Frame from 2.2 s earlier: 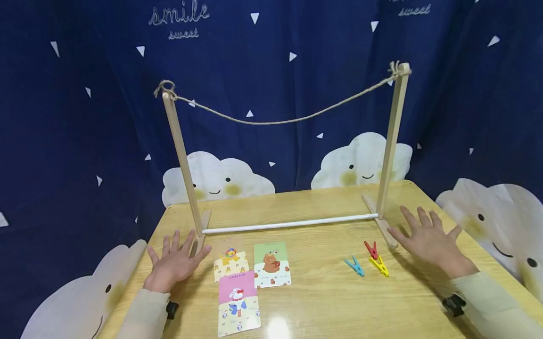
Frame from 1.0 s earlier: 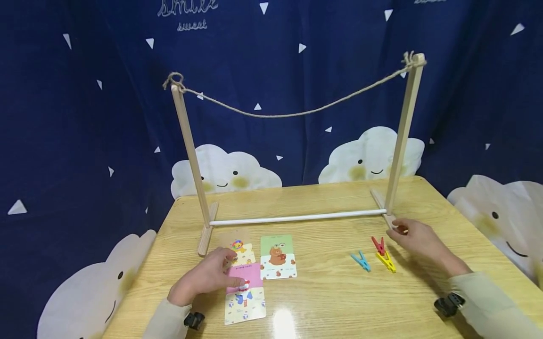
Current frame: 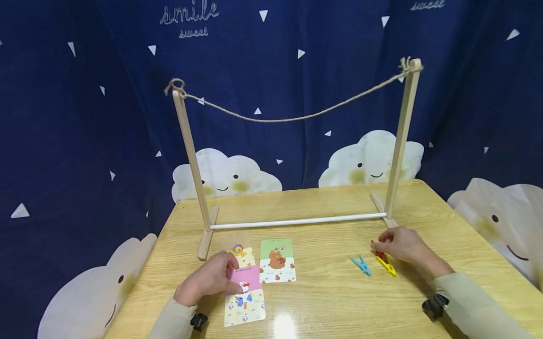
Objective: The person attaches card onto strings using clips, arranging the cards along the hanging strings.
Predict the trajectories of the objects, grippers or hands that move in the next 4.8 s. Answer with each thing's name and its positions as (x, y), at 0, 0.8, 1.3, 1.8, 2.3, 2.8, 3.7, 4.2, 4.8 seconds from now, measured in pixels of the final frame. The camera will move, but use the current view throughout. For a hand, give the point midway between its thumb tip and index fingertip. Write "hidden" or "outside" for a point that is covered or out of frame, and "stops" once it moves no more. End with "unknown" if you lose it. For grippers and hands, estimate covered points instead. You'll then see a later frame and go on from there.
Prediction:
pink and cream cartoon card: (244, 297) (241, 294) (240, 285) (241, 261) (242, 240) (247, 221) (241, 182) (242, 165) (239, 157)
red clothespin: (381, 253) (377, 248) (375, 238) (366, 218) (352, 206) (337, 188) (296, 142) (268, 117) (250, 106)
left hand: (243, 280) (235, 273) (234, 257) (231, 237) (233, 218) (238, 200) (230, 159) (232, 141) (228, 132)
right hand: (377, 246) (377, 243) (374, 232) (366, 211) (352, 200) (338, 183) (299, 136) (273, 109) (254, 97)

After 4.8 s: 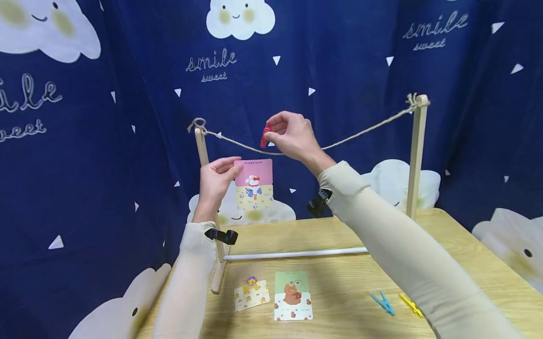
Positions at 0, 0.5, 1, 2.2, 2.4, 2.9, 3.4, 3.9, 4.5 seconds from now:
red clothespin: (265, 137) (261, 138) (261, 142) (258, 150) (257, 150) (257, 151) (257, 151) (257, 149) (255, 154)
right hand: (268, 130) (266, 130) (266, 135) (261, 142) (261, 142) (262, 143) (260, 142) (260, 141) (271, 138)

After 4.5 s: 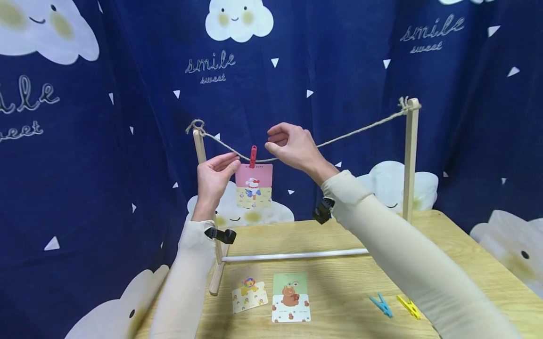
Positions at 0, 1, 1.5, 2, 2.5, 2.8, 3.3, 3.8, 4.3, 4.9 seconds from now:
left hand: (240, 158) (252, 207) (267, 239) (272, 257) (279, 271) (281, 274) (283, 279) (283, 281) (284, 281) (282, 274)
right hand: (270, 140) (332, 189) (359, 233) (378, 258) (390, 274) (395, 279) (399, 285) (400, 294) stops

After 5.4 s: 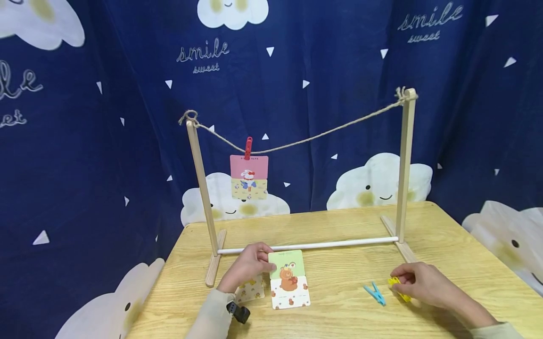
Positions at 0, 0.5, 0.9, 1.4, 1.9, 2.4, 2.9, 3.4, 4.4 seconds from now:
green and white bear card: (289, 279) (285, 270) (283, 259) (286, 243) (291, 226) (297, 209) (301, 196) (300, 186) (296, 178)
yellow clothespin: (399, 288) (397, 282) (392, 277) (381, 265) (361, 251) (344, 227) (333, 194) (318, 155) (296, 129)
left hand: (277, 260) (273, 256) (274, 244) (276, 230) (279, 213) (286, 196) (289, 183) (289, 173) (286, 165)
right hand: (393, 283) (393, 276) (388, 269) (378, 257) (360, 246) (345, 223) (335, 189) (322, 151) (299, 122)

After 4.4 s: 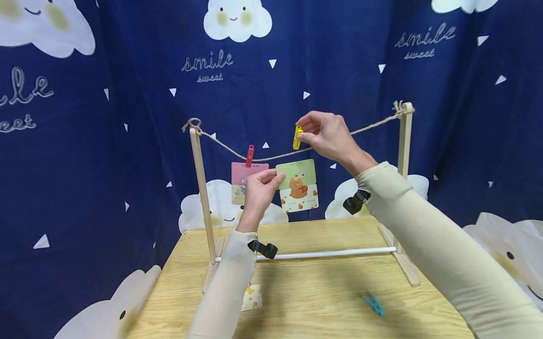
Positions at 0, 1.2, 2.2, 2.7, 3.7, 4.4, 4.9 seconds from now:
yellow clothespin: (298, 137) (297, 149) (296, 155) stops
left hand: (287, 173) (287, 172) (288, 171) (287, 171) (283, 172) (277, 196) (268, 234)
right hand: (300, 131) (299, 142) (298, 149) (297, 149) (298, 151) (329, 168) (351, 224)

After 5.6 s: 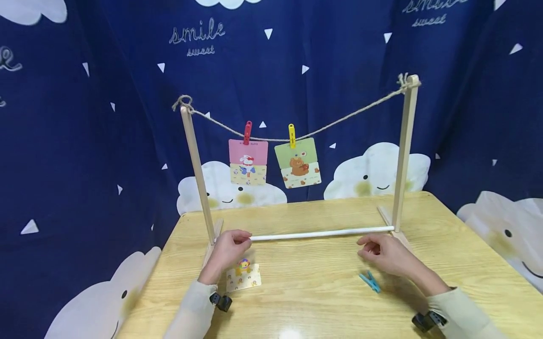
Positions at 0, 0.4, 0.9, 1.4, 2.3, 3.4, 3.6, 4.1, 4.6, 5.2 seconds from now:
peach and cream cartoon card: (243, 271) (243, 271) (243, 271) (243, 271) (246, 274) (233, 281) (233, 278) (267, 264) (296, 240) (323, 215)
blue clothespin: (370, 282) (370, 282) (370, 282) (370, 280) (373, 281) (377, 275) (375, 270) (370, 255) (366, 230) (370, 186)
left hand: (254, 238) (242, 241) (238, 248) (238, 253) (238, 255) (237, 240) (237, 233) (267, 223) (291, 204) (316, 185)
right hand: (360, 247) (365, 258) (365, 268) (365, 275) (368, 275) (369, 265) (369, 257) (367, 244) (365, 221) (369, 178)

